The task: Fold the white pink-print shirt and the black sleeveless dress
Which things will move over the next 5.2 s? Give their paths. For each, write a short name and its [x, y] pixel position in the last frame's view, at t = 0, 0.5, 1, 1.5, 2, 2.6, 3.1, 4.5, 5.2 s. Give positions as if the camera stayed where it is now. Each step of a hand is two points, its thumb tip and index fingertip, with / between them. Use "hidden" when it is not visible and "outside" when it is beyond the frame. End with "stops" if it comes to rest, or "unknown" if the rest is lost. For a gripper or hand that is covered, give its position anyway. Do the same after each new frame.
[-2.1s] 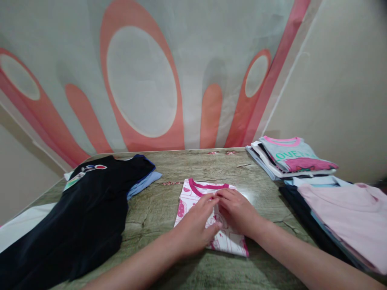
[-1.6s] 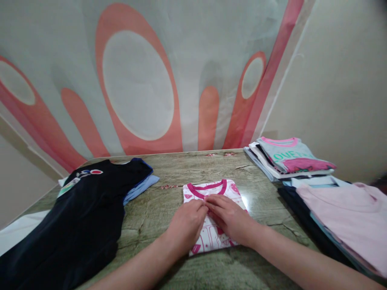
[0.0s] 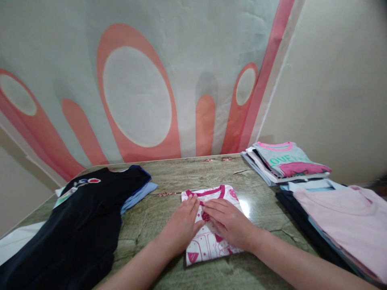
white pink-print shirt: [213, 220] [210, 220] [210, 219] [210, 218] [210, 218] [210, 217] [209, 216] [207, 217] [205, 217]
left hand: [202, 223]/[201, 203] [201, 221]/[205, 207] [200, 219]/[202, 204] [201, 218]/[204, 205] [202, 218]/[202, 201] [207, 218]/[204, 198] [201, 216]/[197, 196] [192, 251]/[203, 221] [200, 230]/[209, 223]
right hand: [214, 216]/[203, 209] [215, 214]/[206, 208] [222, 206]/[214, 201] [223, 207]/[213, 201] [221, 208]/[212, 200] [210, 215]/[206, 196] [216, 212]/[210, 196] [215, 226]/[205, 221] [212, 232]/[206, 229]

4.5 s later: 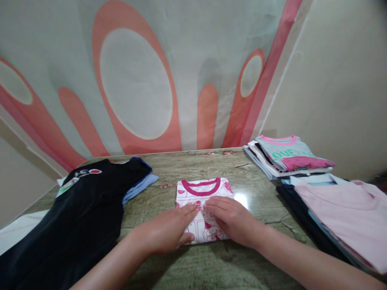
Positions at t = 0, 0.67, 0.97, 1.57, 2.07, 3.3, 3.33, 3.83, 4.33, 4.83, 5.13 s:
left hand: [192, 239]/[204, 211] [200, 220]/[209, 213] [191, 220]/[189, 227] [194, 205]/[198, 206] [194, 214]/[203, 209] [196, 210]/[198, 200] [196, 210]/[197, 199] [189, 206]/[194, 195] [193, 210]/[200, 207] [189, 211]/[196, 208] [201, 215]/[202, 210]
right hand: [215, 217]/[205, 212] [212, 222]/[206, 219] [216, 216]/[221, 221] [216, 198]/[215, 198] [218, 205]/[211, 204] [214, 213]/[205, 204] [214, 211]/[206, 203] [221, 202]/[213, 195] [219, 205]/[210, 203] [219, 207]/[212, 200] [212, 218]/[203, 212]

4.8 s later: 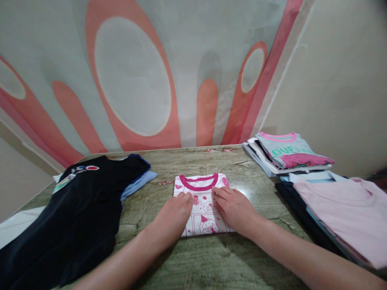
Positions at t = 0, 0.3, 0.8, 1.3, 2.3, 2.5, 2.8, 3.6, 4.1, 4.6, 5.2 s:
left hand: [188, 208]/[194, 205] [200, 212]/[200, 207] [193, 208]/[195, 211] [195, 217]/[204, 209] [178, 239]/[199, 208] [190, 222]/[203, 209] [195, 217]/[207, 207] [194, 202]/[191, 191] [191, 203]/[188, 186] [197, 211]/[202, 201] [188, 213]/[185, 190]
right hand: [217, 204]/[211, 197] [210, 215]/[202, 209] [215, 207]/[207, 202] [214, 214]/[201, 206] [227, 232]/[209, 212] [217, 213]/[207, 205] [215, 214]/[204, 203] [216, 201]/[212, 191] [220, 197]/[216, 185] [217, 204]/[209, 197] [224, 196]/[218, 185]

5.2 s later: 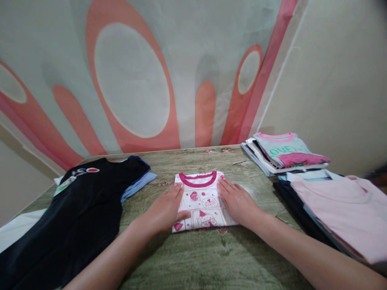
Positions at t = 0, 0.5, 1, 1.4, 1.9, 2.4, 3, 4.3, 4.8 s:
left hand: [187, 213]/[184, 190] [192, 213]/[198, 202] unknown
right hand: [223, 196]/[217, 185] [214, 206]/[206, 201] [222, 200]/[217, 198] [214, 213]/[206, 211] [222, 201]/[216, 200] [213, 204]/[207, 195] [220, 193]/[217, 183] [210, 211]/[203, 206] [210, 209]/[202, 198]

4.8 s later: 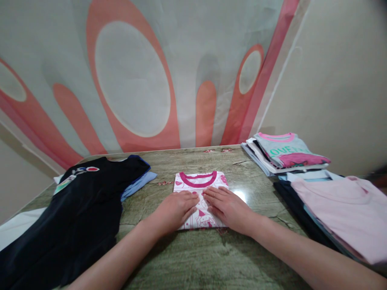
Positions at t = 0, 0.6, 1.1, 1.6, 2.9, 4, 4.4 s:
left hand: [197, 209]/[203, 203] [196, 209]/[201, 197] [194, 209]/[190, 191] [191, 210]/[183, 186] [187, 197]/[182, 180] [196, 206]/[195, 187] [193, 203]/[192, 185]
right hand: [211, 208]/[202, 197] [215, 200]/[211, 186] [215, 199]/[214, 184] [218, 195]/[217, 181] [215, 194]/[213, 180] [214, 198]/[213, 182] [219, 192]/[218, 178]

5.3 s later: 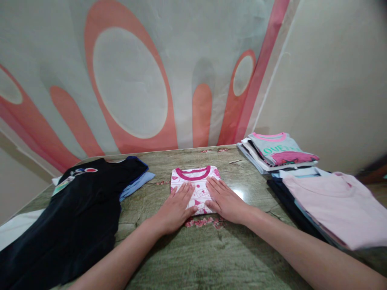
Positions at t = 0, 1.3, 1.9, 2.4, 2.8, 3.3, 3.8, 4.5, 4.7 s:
white pink-print shirt: [197, 189] hidden hidden [196, 186] [197, 185] [196, 185] [198, 186] [199, 202] [199, 203]

